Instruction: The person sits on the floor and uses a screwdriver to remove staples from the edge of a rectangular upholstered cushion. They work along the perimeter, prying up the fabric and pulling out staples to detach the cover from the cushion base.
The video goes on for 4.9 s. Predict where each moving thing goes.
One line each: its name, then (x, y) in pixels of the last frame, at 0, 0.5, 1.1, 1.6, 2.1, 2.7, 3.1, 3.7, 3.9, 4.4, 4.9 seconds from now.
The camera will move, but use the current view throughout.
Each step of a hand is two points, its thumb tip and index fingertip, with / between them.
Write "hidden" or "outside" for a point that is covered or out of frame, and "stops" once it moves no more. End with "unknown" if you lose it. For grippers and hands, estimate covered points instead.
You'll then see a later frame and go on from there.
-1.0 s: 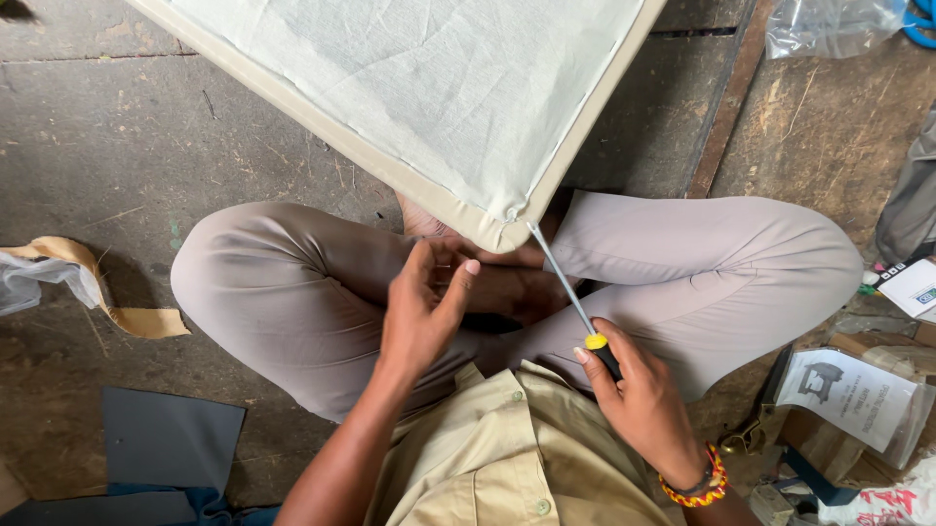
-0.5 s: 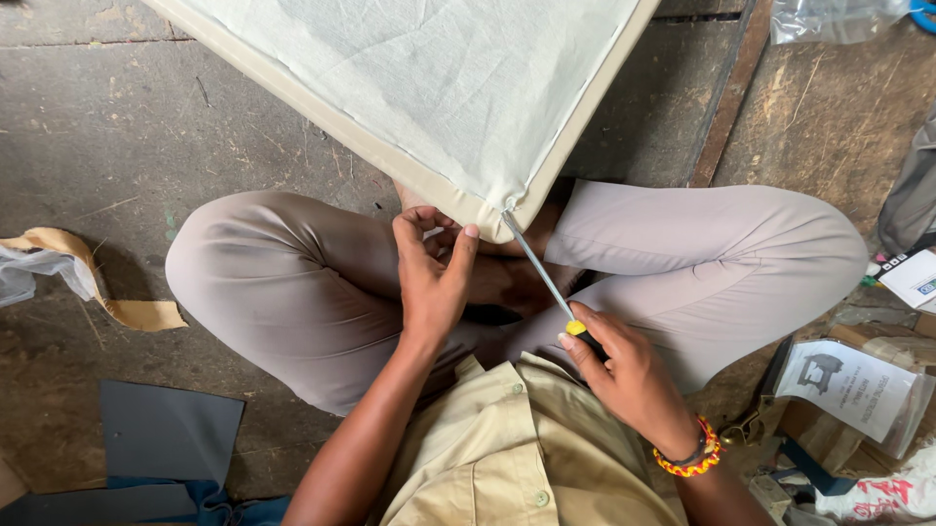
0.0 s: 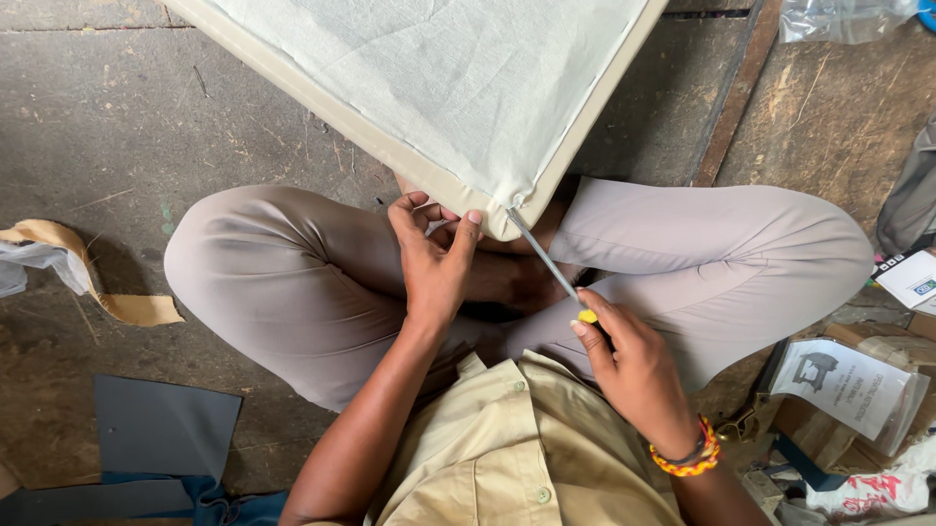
yellow and black screwdriver: (573, 297) (558, 290) (547, 330) (594, 350) (621, 178) (602, 122) outside (586, 247) (576, 251) (599, 269) (603, 269)
beige cushion with white fabric backing: (436, 67) (433, 67) (433, 54) (433, 54) (435, 16) outside outside outside stops
left hand: (475, 215)/(428, 195) (477, 213)/(428, 192) (454, 239)/(439, 217) (568, 214)/(575, 194) outside outside (31, 63)/(104, 138) (418, 224)/(412, 177) (556, 247)/(576, 197) (555, 227)/(565, 197) (480, 163)/(474, 150)
right hand: (578, 330)/(580, 289) (565, 318)/(555, 288) (574, 342)/(534, 339) (624, 369)/(579, 361) (572, 208)/(589, 195) (548, 161)/(573, 144) (517, 36)/(538, 2) (588, 302)/(597, 239) (598, 309)/(595, 256) (637, 311)/(601, 266) (639, 295)/(605, 266)

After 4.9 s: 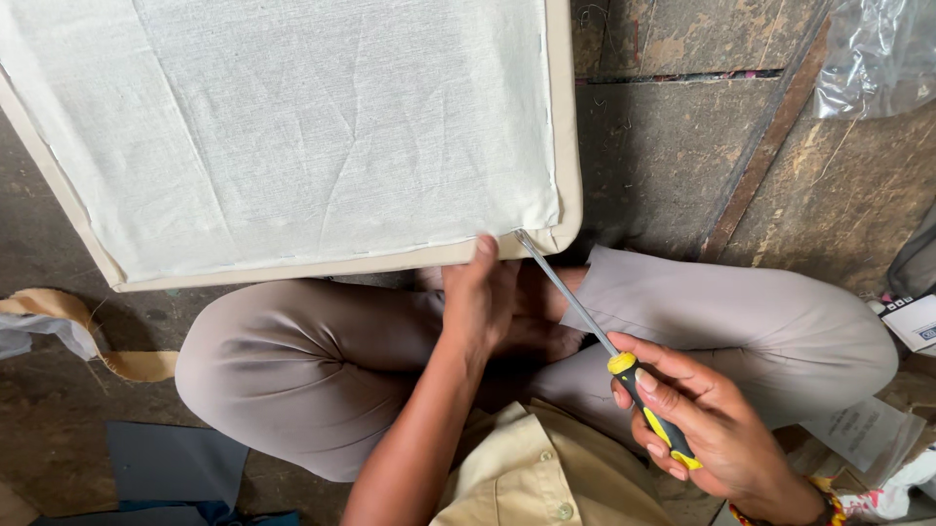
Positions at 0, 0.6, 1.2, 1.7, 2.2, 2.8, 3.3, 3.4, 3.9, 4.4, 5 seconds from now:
yellow and black screwdriver: (611, 348) (591, 331) (587, 335) (601, 323) (584, 302) (565, 324) (588, 327) (591, 324) (575, 317) (586, 300) (613, 272)
beige cushion with white fabric backing: (292, 117) (292, 128) (282, 128) (269, 143) (266, 135) (232, 173) (227, 152) (231, 155) (242, 159) (250, 149) (286, 103)
left hand: (488, 240)/(480, 207) (478, 222)/(468, 196) (485, 221)/(481, 189) (532, 222)/(512, 187) (532, 213)/(517, 180) (510, 239)/(505, 217) (507, 215)/(501, 181) (509, 215)/(499, 182) (507, 212)/(503, 184) (440, 204)/(495, 173) (499, 159)/(558, 176)
right hand: (647, 382)/(614, 342) (622, 361)/(595, 328) (608, 384)/(593, 329) (622, 360)/(604, 319) (595, 337)/(595, 299) (591, 363)/(569, 319) (621, 358)/(589, 315) (627, 350)/(592, 314) (605, 349)/(580, 307) (614, 355)/(606, 297) (653, 324)/(630, 268)

